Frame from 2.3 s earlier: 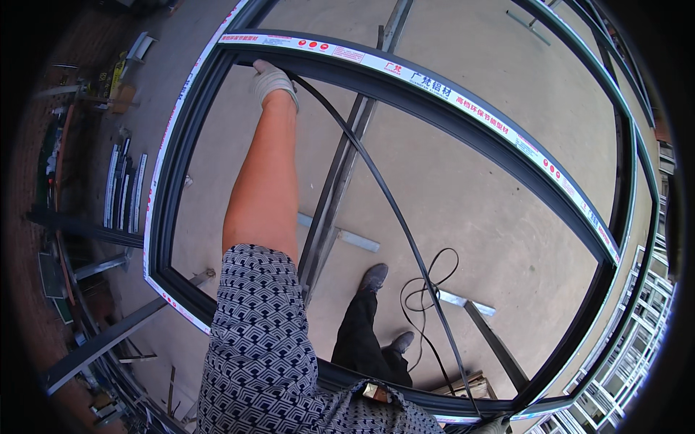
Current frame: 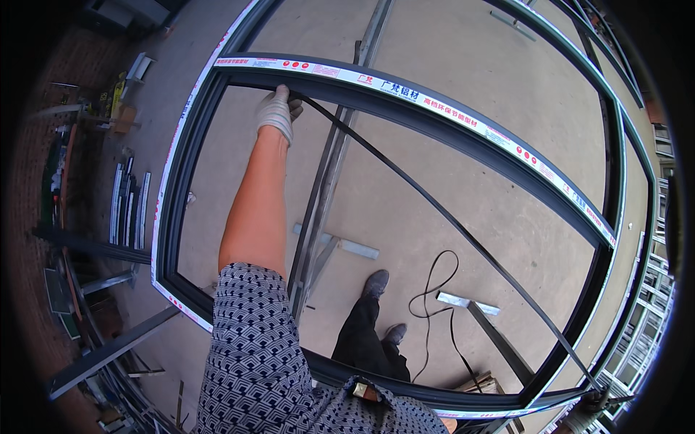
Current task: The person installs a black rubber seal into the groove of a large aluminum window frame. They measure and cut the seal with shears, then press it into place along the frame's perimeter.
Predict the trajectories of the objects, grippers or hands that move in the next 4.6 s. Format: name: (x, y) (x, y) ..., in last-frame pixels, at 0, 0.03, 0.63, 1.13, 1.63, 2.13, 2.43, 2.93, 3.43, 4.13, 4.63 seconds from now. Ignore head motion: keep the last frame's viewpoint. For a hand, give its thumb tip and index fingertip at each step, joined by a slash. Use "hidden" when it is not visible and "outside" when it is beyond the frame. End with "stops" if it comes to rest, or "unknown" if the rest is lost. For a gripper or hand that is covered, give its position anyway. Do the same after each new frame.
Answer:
black rubber seal strip: (445, 214) (444, 206) (473, 191) (471, 194) (473, 195) (472, 194) (479, 197) (492, 199) (549, 218) (541, 224) (508, 207)
black-handled metal shears: (610, 400) (615, 401) hidden hidden hidden hidden hidden (643, 351) (648, 325) (615, 281) (606, 283)
left hand: (284, 85)/(289, 88) (283, 85)/(288, 89) (296, 87)/(301, 91) (317, 89)/(318, 94) (327, 92)/(327, 96) (330, 96)/(329, 101) (277, 83)/(278, 90) (304, 89)/(304, 98) (335, 95)/(352, 109) (330, 96)/(349, 95) (323, 99)/(339, 101)
right hand: (606, 400)/(601, 392) (611, 400)/(605, 391) (630, 373)/(632, 367) (628, 367)/(633, 356) (630, 361)/(633, 351) (634, 347)/(633, 343) (632, 359)/(633, 353) (630, 345)/(633, 341) (641, 316)/(641, 312) (607, 288)/(613, 285) (599, 293)/(607, 287)

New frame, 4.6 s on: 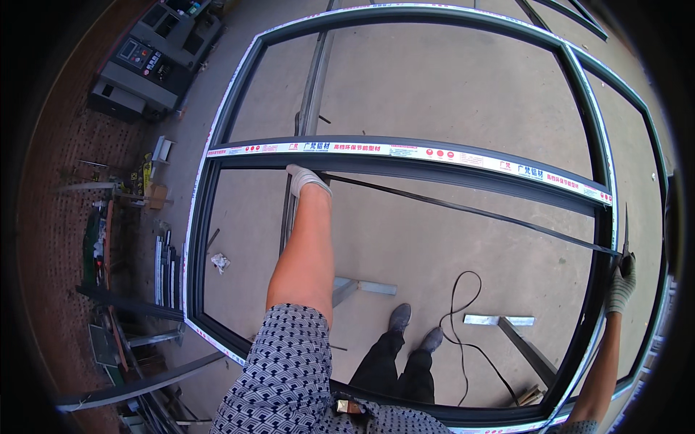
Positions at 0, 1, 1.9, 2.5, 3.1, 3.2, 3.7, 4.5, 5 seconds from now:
black rubber seal strip: (467, 208) (511, 200) (461, 191) (468, 189) (466, 188) (467, 188) stops
black-handled metal shears: (625, 248) (624, 217) stops
left hand: (287, 164)/(304, 162) (279, 156)/(295, 148) (303, 161)/(310, 160) (316, 161)/(321, 161) (331, 162)/(336, 165) (332, 161)/(337, 164) (350, 165)/(354, 168) (373, 167)/(376, 170) (383, 166)/(385, 170)
right hand: (620, 263)/(628, 252) (618, 232)/(626, 225) (623, 235)/(629, 226) (625, 237)/(630, 228) unknown

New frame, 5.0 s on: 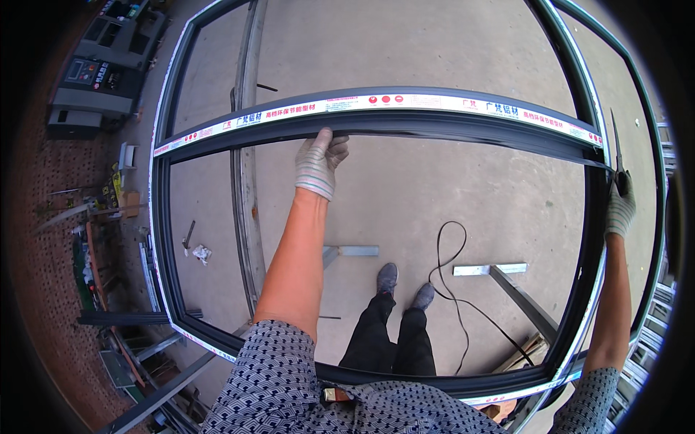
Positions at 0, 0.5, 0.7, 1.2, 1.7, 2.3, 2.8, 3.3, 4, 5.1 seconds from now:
left hand: (326, 128)/(331, 131) (340, 128)/(345, 132) (342, 126)/(348, 130) (355, 127)/(360, 131) (376, 127)/(382, 133) (397, 127)/(402, 132) (418, 128)/(419, 134) (434, 131)/(435, 134) (403, 127)/(403, 132) (222, 144)/(243, 126)

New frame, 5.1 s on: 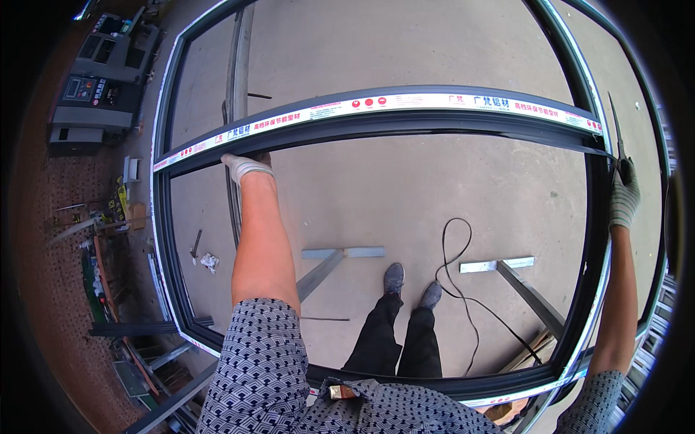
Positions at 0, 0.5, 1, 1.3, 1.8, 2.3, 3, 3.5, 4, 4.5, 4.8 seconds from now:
black rubber seal strip: (418, 131) (435, 129) (441, 131) (439, 130) (440, 130) (443, 129) (438, 128) (439, 131) (440, 129) (445, 129) (448, 130)
left hand: (219, 156)/(239, 137) (226, 148)/(240, 133) (234, 137)/(245, 126) (279, 134)/(307, 124) (433, 120)/(442, 127) (440, 123)/(445, 127) (462, 126)/(460, 130) (471, 127)/(470, 131) (485, 129)/(484, 133) (502, 128)/(498, 133) (505, 127)/(500, 129)

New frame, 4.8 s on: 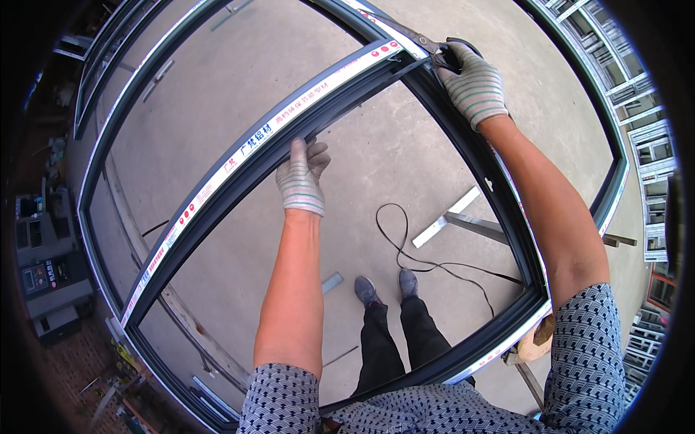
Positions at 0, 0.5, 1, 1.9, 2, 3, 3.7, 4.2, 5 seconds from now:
black-handled metal shears: (428, 46) (429, 45) (427, 44) (423, 45) (422, 45) (416, 48) (414, 52) (415, 56) (425, 55)
left hand: (301, 135)/(307, 136) (314, 130)/(317, 130) (325, 122)/(333, 123) (353, 102)/(360, 109) (354, 100)/(360, 107) (373, 85)/(381, 93) (387, 79)/(393, 87) (393, 74)/(400, 84) (293, 145)/(299, 150)
right hand: (439, 63)/(448, 43) (441, 62)/(449, 43) (438, 63)/(448, 43) (438, 65)/(445, 43) (437, 65)/(445, 44) (436, 65)/(442, 44) (434, 70)/(437, 46) stops

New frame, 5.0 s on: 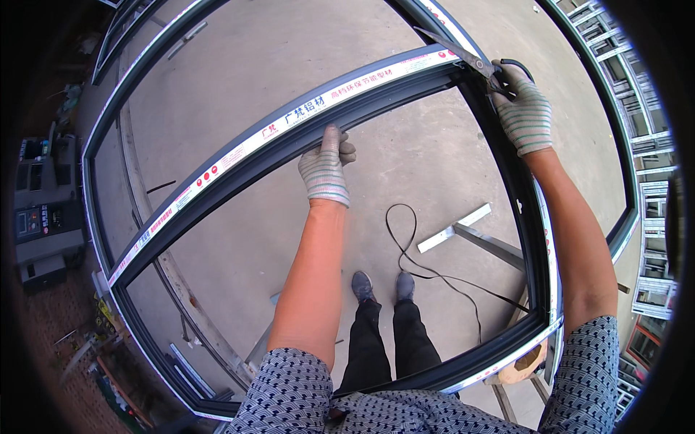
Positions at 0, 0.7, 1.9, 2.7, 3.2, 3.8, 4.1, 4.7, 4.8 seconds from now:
black rubber seal strip: (282, 158) (266, 172) (283, 159) (289, 153) (276, 160) (277, 159) (275, 161) (279, 160) (281, 159)
black-handled metal shears: (482, 67) (490, 65) (482, 62) (467, 63) (494, 96) (485, 146) (477, 139) (473, 135) (470, 133)
left hand: (332, 126)/(336, 133) (160, 245)/(171, 246) (297, 146)/(311, 153) (412, 85)/(417, 100) (412, 87)/(414, 102) (416, 87)/(418, 102) (416, 88)/(419, 103) (424, 94)/(425, 115) (436, 95)/(433, 113)
right hand: (494, 85)/(496, 64) (502, 85)/(504, 64) (492, 79)/(494, 59) (487, 86)/(491, 61) (487, 118)/(498, 112) (473, 152)/(479, 186) (466, 142)/(473, 176) (461, 136)/(469, 173) (459, 133)/(470, 168)

